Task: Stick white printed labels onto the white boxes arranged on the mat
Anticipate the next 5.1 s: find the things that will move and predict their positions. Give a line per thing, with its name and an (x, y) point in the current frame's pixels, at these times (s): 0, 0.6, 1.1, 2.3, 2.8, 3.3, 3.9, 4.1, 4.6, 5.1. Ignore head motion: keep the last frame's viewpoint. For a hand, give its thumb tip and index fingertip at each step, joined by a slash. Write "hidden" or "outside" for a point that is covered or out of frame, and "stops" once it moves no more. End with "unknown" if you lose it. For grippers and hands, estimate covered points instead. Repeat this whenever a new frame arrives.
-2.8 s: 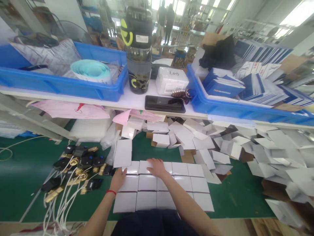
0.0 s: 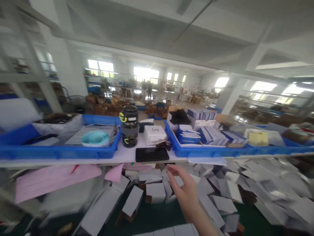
roll of white labels on blue backing: (95, 138) (90, 140) outside outside outside outside outside outside (126, 225) (128, 202)
right hand: (169, 173)/(166, 169) (101, 145)/(101, 147) outside outside outside outside outside outside (138, 223)/(137, 222) outside

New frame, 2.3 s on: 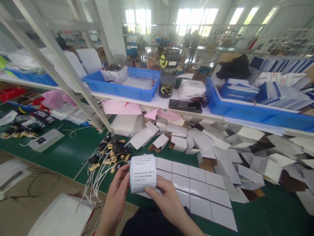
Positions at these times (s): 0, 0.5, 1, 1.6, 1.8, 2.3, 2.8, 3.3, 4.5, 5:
roll of white labels on blue backing: (143, 173) (147, 170) (153, 162) (148, 160) (149, 158) (156, 143) (157, 135) (154, 141) (157, 143) (156, 146)
left hand: (128, 172)/(130, 165) (127, 167)/(131, 165) (142, 156)/(145, 159) (141, 143)/(143, 143) (144, 144)/(146, 141) (147, 154)/(146, 155) (155, 162)/(154, 161) (161, 186)/(159, 189) (143, 158)/(149, 161) (127, 176)/(130, 182)
right hand: (144, 188)/(140, 186) (149, 181)/(145, 179) (156, 173)/(151, 172) (157, 166)/(151, 169) (156, 159)/(153, 159) (164, 143)/(164, 143) (164, 155)/(157, 162) (160, 158)/(160, 159) unknown

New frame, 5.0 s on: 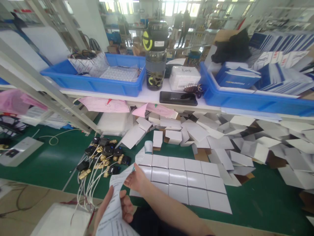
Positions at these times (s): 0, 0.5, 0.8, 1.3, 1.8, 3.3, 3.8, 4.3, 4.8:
roll of white labels on blue backing: (149, 147) (148, 147) (147, 147) (151, 147) (153, 147) hidden (142, 149) (140, 149) (145, 148)

